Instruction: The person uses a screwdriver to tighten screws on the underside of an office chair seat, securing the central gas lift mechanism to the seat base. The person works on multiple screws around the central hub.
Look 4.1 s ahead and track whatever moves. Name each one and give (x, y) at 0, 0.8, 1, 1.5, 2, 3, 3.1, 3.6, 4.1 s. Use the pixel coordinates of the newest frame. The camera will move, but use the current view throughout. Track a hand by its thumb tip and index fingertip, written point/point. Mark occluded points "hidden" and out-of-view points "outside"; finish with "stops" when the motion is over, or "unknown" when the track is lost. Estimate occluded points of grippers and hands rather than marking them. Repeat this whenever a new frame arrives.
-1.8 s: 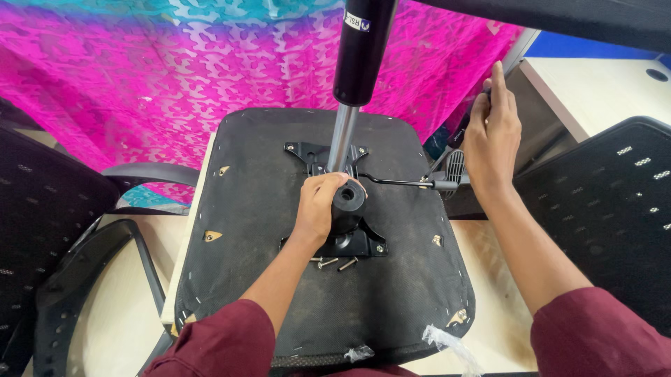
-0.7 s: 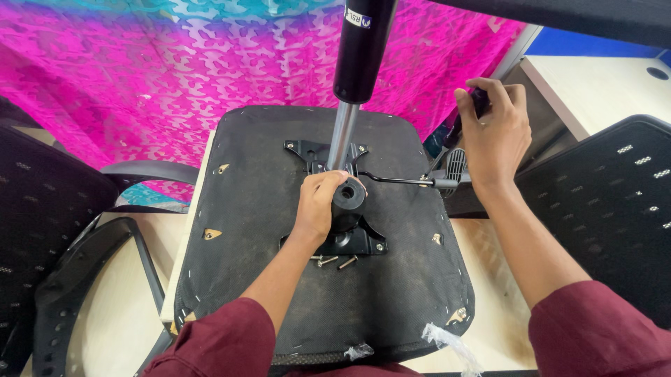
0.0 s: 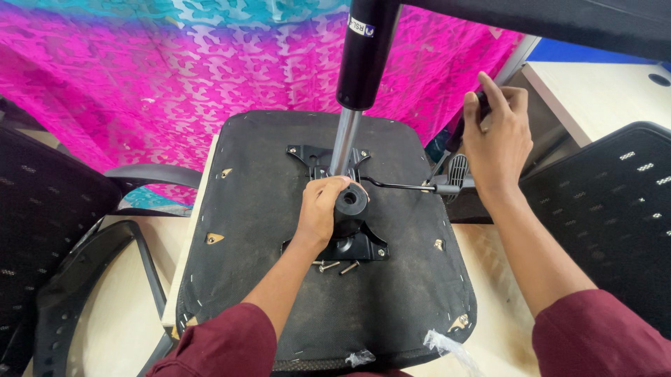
right hand: (471, 96)/(484, 75) (473, 95)/(476, 72) (474, 94)/(481, 76) (471, 95)/(474, 76) (469, 97)/(475, 86) (470, 96)/(481, 82) (476, 102)/(483, 75) (465, 99)/(474, 85) (466, 99)/(474, 79)

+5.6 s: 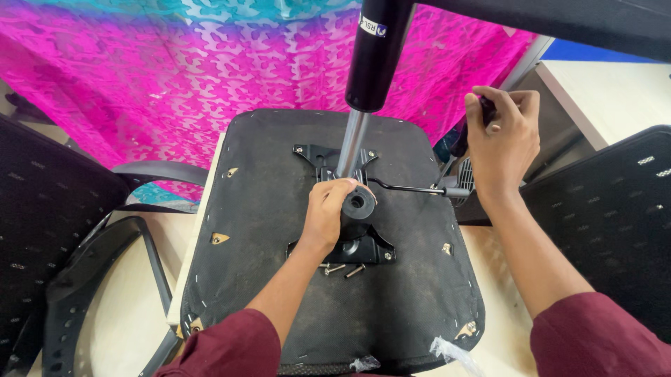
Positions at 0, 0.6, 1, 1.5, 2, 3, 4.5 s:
right hand: (472, 99)/(481, 89) (478, 102)/(487, 92) (484, 105)/(495, 98) (489, 103)/(493, 82) (477, 102)/(482, 94) (487, 104)/(492, 93) (499, 104)/(504, 79)

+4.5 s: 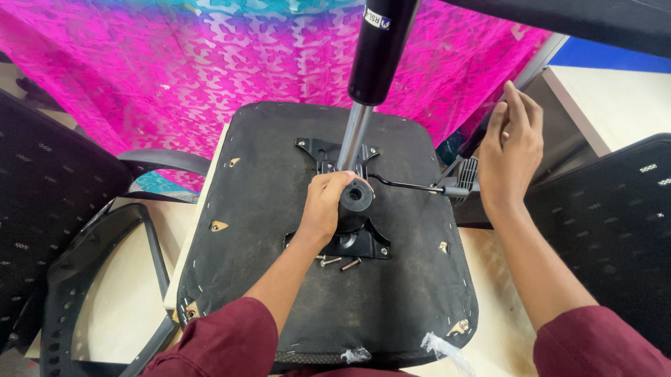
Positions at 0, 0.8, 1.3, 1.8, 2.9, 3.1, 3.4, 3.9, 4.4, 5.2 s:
right hand: (502, 105)/(508, 80) (487, 111)/(500, 100) (496, 101)/(504, 75) (486, 108)/(493, 99) (482, 106)/(490, 97) (484, 108)/(491, 89) (485, 110)/(497, 84) (471, 113)/(486, 100) (490, 111)/(499, 86) (471, 111)/(491, 106)

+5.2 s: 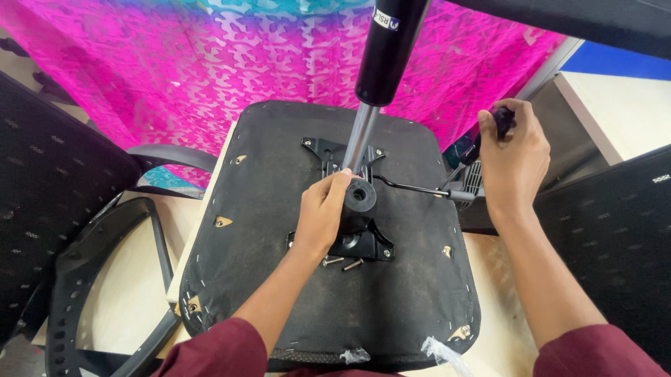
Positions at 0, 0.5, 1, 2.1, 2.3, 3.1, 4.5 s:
black-handled screwdriver: (477, 146) (483, 147) (480, 145) (205, 232) (183, 242) (171, 247) (148, 285)
silver screw: (353, 265) (353, 262) (357, 270) (190, 303) (184, 305) (190, 297) hidden
left hand: (344, 171)/(361, 185) (365, 262)/(354, 253) (357, 272)/(349, 271) (195, 308)/(185, 302) (196, 306)/(180, 304) (195, 305)/(181, 298) (192, 318)/(176, 303)
right hand: (480, 114)/(500, 110) (489, 123)/(533, 98) (483, 156)/(563, 118) (185, 214)/(198, 156) (159, 229)/(167, 171) (146, 248)/(151, 191) (127, 303)/(108, 267)

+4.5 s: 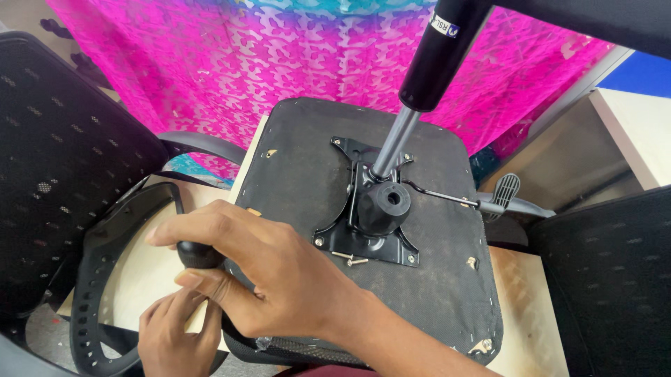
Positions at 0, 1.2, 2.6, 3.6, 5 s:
black-handled screwdriver: (203, 262) (198, 228) (189, 243) (184, 247) (164, 256)
right hand: (183, 278)/(170, 241) (159, 248)/(165, 193) (147, 274)/(143, 218) (149, 259)/(138, 214) (158, 267)/(133, 227)

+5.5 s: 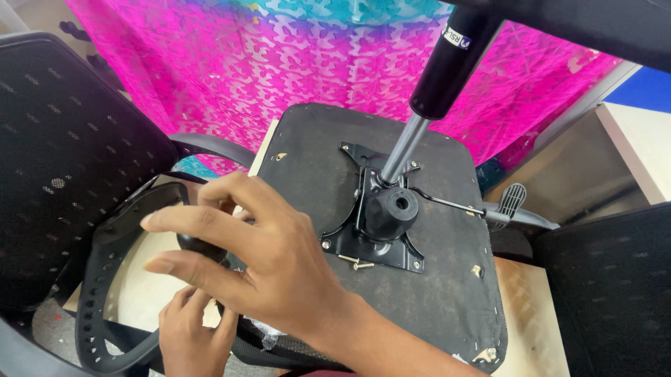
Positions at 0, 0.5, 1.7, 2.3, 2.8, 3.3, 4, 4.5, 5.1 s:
black-handled screwdriver: (204, 249) (191, 244) (203, 235) (215, 222) (216, 236) (205, 226) (210, 226) (223, 234) (211, 231)
left hand: (236, 302)/(221, 286) (236, 278)/(196, 252) (218, 262)/(191, 229) (226, 243)/(212, 223) (229, 252)/(196, 231) (223, 249)/(210, 231) (221, 248)/(207, 233) (229, 258)/(188, 235) (219, 256)/(206, 230)
right hand: (165, 266)/(159, 216) (166, 252)/(140, 198) (176, 242)/(153, 200) (209, 203)/(196, 164) (188, 231)/(174, 187) (199, 225)/(190, 188) (226, 227)/(201, 183) (203, 241)/(186, 197) (219, 234)/(199, 198)

